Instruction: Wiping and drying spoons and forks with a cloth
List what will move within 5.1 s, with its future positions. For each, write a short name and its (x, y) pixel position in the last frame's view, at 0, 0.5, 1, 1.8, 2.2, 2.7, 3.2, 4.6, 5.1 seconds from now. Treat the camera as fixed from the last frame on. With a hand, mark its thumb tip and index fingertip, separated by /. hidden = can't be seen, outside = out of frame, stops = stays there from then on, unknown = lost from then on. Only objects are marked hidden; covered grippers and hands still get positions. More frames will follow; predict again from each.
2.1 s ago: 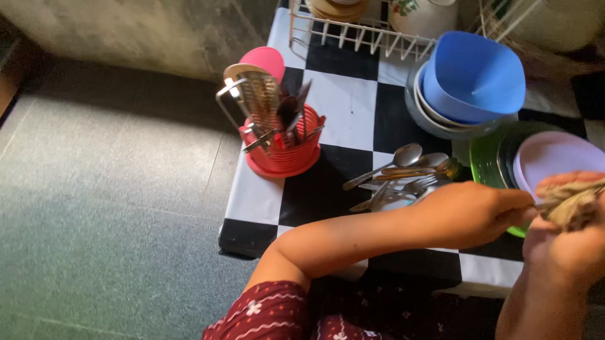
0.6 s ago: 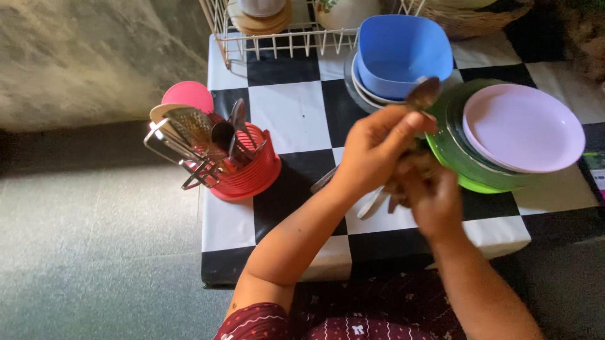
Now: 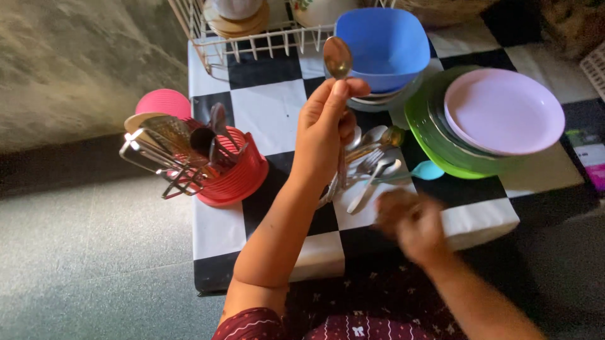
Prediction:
beige cloth: (395, 210) (456, 121) (444, 144) (374, 190) (449, 121) (470, 123) (463, 141) (355, 224) (377, 218)
small steel spoon: (339, 99) (429, 132) (419, 146) (405, 132) (423, 143) (439, 144) (476, 124) (272, 114) hidden
left hand: (339, 86)/(360, 90) (417, 152)/(425, 136) (413, 160)/(412, 163) (412, 149)/(421, 139) (423, 151)/(430, 144) (416, 161)/(423, 164) (428, 160)/(423, 169) (299, 95)/(312, 89) unknown
right hand: (391, 203)/(384, 212) (437, 120)/(445, 114) (424, 143)/(426, 138) (375, 182)/(372, 168) (439, 120)/(450, 107) (477, 111)/(466, 111) (489, 119)/(466, 121) (348, 223)/(351, 221) (370, 216)/(367, 215)

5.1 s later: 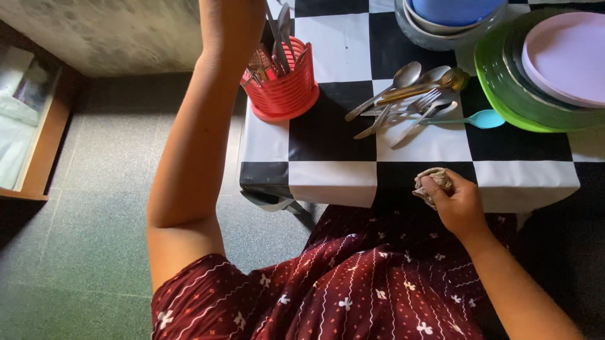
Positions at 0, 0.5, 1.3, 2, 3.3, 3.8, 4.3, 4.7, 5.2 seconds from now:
beige cloth: (432, 184) (435, 185) (462, 190) (483, 163) (450, 56) (435, 60) (464, 42) (432, 56) (430, 63)
large steel spoon: hidden hidden hidden (413, 82) (423, 71) (419, 74) (427, 69) (419, 69) (420, 72)
right hand: (425, 181)/(422, 180) (427, 182)/(425, 180) (454, 185)/(451, 184) (477, 159)/(471, 159) (438, 54)/(443, 49) (429, 55)/(427, 53) (446, 39)/(451, 34) (430, 47)/(426, 48) (436, 49)/(432, 51)

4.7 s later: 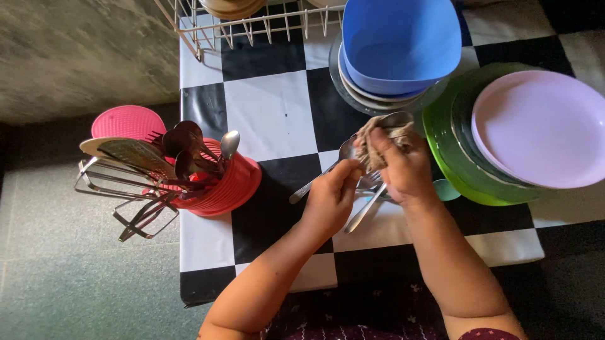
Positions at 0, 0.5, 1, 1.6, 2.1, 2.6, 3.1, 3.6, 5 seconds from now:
beige cloth: (380, 140) (380, 141) (409, 130) (404, 142) (382, 154) (352, 175) (338, 184) (348, 176) (380, 137)
large steel spoon: (367, 151) (368, 154) (390, 148) (400, 145) (386, 126) (338, 146) (311, 130) (312, 134) (350, 154)
left hand: (357, 173)/(358, 170) (360, 174)/(362, 169) (358, 173)/(358, 176) (371, 184)/(371, 192) (344, 168)/(343, 154) (330, 153)/(340, 160) (308, 137)/(317, 125) (313, 144)/(325, 137) (348, 170)/(345, 159)
right hand: (376, 131)/(373, 127) (385, 128)/(381, 123) (423, 119)/(416, 113) (421, 130)/(403, 134) (366, 147)/(361, 151) (330, 177)/(331, 179) (321, 194)/(322, 191) (325, 179)/(327, 178) (356, 154)/(369, 126)

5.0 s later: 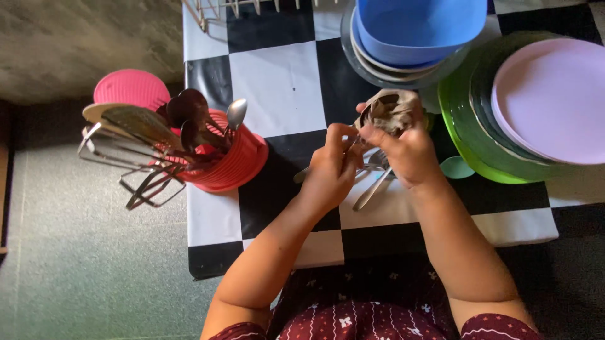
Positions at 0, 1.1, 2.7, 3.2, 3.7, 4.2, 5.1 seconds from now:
beige cloth: (391, 110) (387, 102) (409, 103) (484, 122) (557, 140) (490, 157) (410, 196)
large steel spoon: (359, 130) (355, 124) (372, 114) (438, 138) (507, 162) (484, 146) (415, 150)
left hand: (357, 147)/(354, 135) (354, 144)/(351, 144) (364, 147)/(361, 138) (539, 176)/(530, 172) (468, 203)/(479, 182) (430, 196)/(430, 201) (418, 151)/(426, 156)
right hand: (366, 130)/(380, 99) (374, 106)/(376, 99) (394, 97)/(400, 88) unknown

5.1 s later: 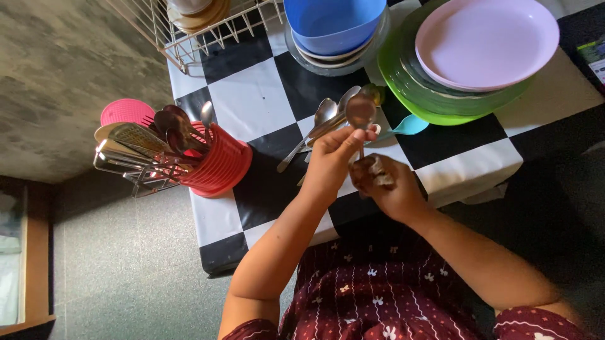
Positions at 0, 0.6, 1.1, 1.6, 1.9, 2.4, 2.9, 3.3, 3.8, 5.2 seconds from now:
beige cloth: (372, 173) (367, 203) (391, 208) (392, 209) (387, 216) stops
large steel spoon: (361, 134) (344, 141) (150, 116) (110, 134) (140, 124) (169, 123) (175, 131) (182, 130) hidden hidden
left hand: (360, 132)/(372, 137) (330, 126)/(346, 125) (140, 109)/(141, 85) (134, 120)/(65, 96) (162, 119)/(118, 83) (195, 131)/(162, 106) (184, 133)/(158, 119) (188, 148)/(166, 118) (236, 120)/(217, 89) (207, 140)/(192, 113)
right hand: (357, 175)/(355, 172) (362, 211)/(357, 212) (381, 210)/(375, 206) (382, 213)/(381, 203) (375, 218)/(375, 210) (372, 221)/(373, 212) stops

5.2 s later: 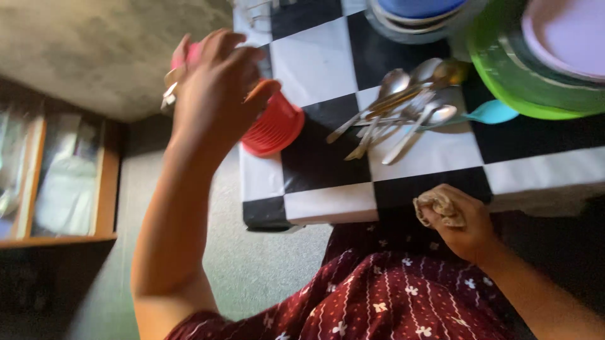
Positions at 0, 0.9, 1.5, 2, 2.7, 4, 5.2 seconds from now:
beige cloth: (439, 208) (500, 192) (482, 118) (416, 70) (402, 86) (412, 100) (425, 98)
steel tablespoon: (371, 106) (364, 113) (401, 110) (381, 110) (375, 116) (388, 130) (392, 125)
left hand: (267, 93)/(257, 63) (361, 118)/(356, 111) (389, 132)/(391, 129) (378, 134)/(384, 123) (368, 141)/(377, 133) (379, 148)/(389, 147) (382, 144)/(389, 146)
right hand: (425, 209)/(425, 202) (488, 186)/(478, 184) (471, 118)/(491, 98) (399, 72)/(401, 67) (389, 78)/(393, 73) (386, 103)/(389, 108) (403, 86)/(407, 90)

